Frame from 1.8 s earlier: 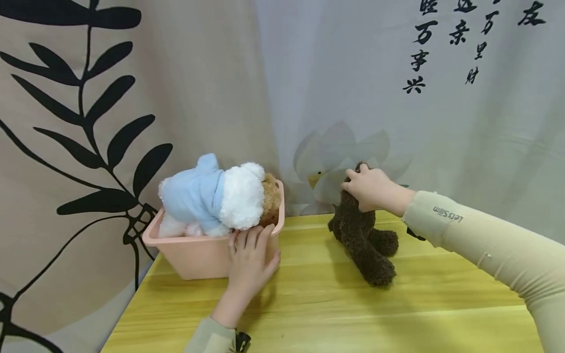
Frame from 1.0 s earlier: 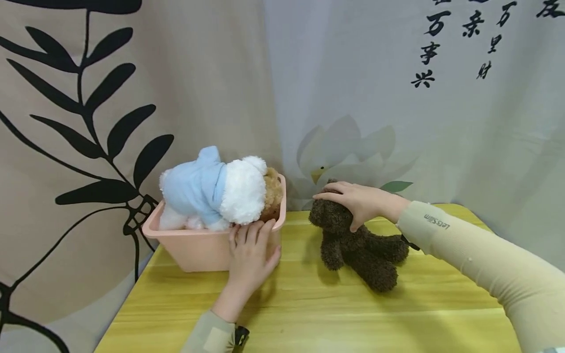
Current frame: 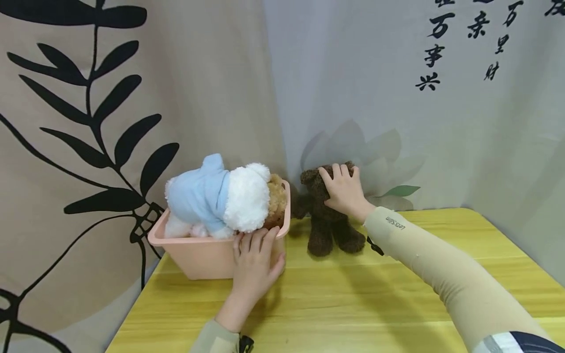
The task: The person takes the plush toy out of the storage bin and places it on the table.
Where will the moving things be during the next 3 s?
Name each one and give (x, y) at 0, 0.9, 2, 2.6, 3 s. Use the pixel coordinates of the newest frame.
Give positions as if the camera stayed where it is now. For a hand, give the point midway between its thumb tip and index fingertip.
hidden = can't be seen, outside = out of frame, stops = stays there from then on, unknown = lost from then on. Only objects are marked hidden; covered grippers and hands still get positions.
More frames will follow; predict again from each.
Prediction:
white teddy bear in blue hoodie: (210, 197) (210, 197) (207, 196) (226, 120) (299, 92)
right hand: (317, 186) (306, 180) (233, 205) (265, 134) (339, 100)

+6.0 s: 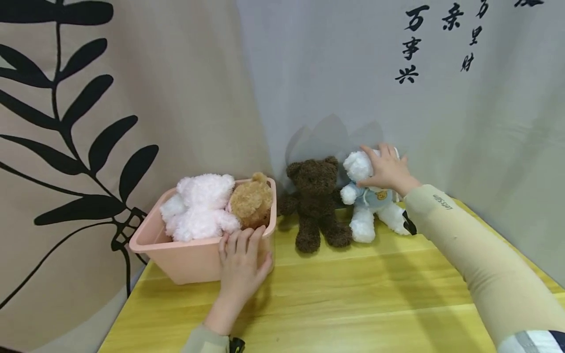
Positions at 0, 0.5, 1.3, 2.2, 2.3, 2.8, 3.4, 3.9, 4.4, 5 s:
white teddy bear in blue hoodie: (373, 196) (359, 190) stops
pale pink teddy bear: (202, 211) (202, 211) (202, 211) (198, 213) (199, 212) (201, 154) (227, 122) (198, 181) (199, 189) (200, 181)
right hand: (353, 163) (278, 176) (208, 177) (198, 194) (198, 188) (208, 110) (234, 69) (219, 149) (215, 157) (218, 142)

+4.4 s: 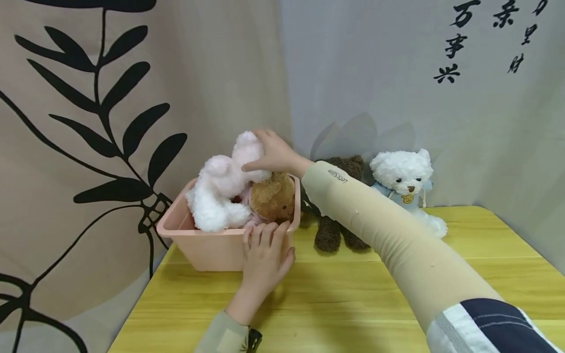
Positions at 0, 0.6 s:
right hand: (243, 149) (247, 134)

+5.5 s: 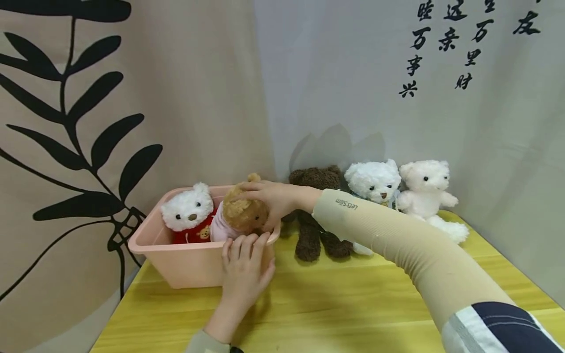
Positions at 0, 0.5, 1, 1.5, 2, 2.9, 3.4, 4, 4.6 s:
tan teddy bear in pink hoodie: (238, 215) (235, 215) (237, 202) (267, 143) (336, 203) (331, 271) (329, 265) (334, 259) (334, 260)
right hand: (244, 214) (233, 208) (240, 177) (285, 106) (327, 162) (320, 241) (322, 238) (314, 213) (283, 175)

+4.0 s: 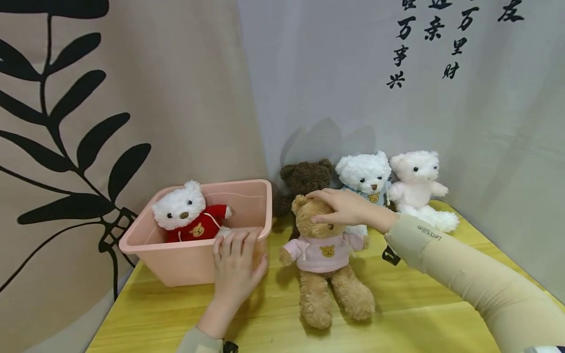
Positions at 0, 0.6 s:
right hand: (303, 208) (271, 170)

